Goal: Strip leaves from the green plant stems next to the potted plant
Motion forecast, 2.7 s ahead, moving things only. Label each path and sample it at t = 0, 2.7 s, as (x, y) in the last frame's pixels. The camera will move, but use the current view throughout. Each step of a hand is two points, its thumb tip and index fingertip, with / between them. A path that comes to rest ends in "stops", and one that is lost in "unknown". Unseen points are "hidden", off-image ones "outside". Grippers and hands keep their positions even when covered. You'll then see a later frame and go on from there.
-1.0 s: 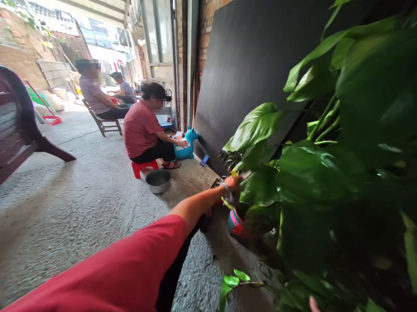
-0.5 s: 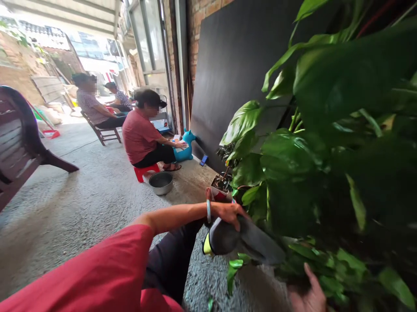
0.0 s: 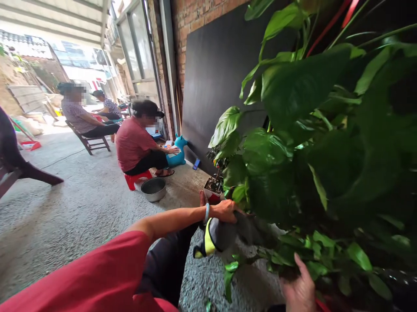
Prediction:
grey and yellow cloth: (225, 236) (207, 230)
left hand: (234, 220)/(243, 218) (218, 210)/(232, 212)
right hand: (293, 253)/(291, 249) (283, 248)/(286, 244)

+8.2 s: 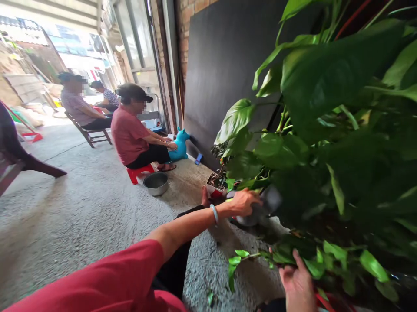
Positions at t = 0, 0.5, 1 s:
grey and yellow cloth: (253, 208) (224, 231) hidden
left hand: (252, 201)/(267, 200) (226, 215)/(243, 220) unknown

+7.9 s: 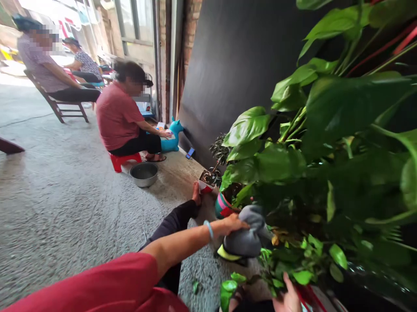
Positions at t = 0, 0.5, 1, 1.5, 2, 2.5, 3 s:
grey and yellow cloth: (244, 236) (245, 270) (233, 285) (245, 245) (254, 257) (247, 251) (270, 267)
small-leaved green plant stem: (279, 267) (266, 242) stops
left hand: (256, 228)/(251, 224) (256, 267)/(254, 260) (248, 268)/(244, 262) (253, 244)/(255, 232) (241, 244)/(244, 237) (244, 270)/(249, 243) (258, 278)/(271, 271)
right hand: (281, 269)/(281, 265) (280, 265)/(266, 257) (286, 285)/(270, 283) (248, 256)/(261, 253) (270, 270)/(287, 274) (251, 260)/(267, 249) (290, 288)/(274, 264)

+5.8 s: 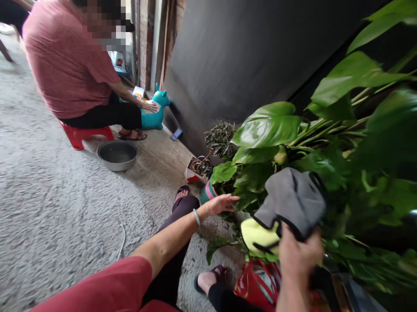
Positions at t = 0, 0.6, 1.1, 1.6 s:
grey and yellow cloth: (287, 211) (239, 224) (259, 257) (284, 297)
small-leaved green plant stem: (240, 238) (240, 238) (267, 249) (266, 233)
left hand: (231, 195)/(238, 199) (227, 192)/(235, 200) (236, 237)/(238, 224) (229, 232)/(234, 226)
right hand: (270, 218)/(280, 213) (247, 222)/(247, 213) unknown

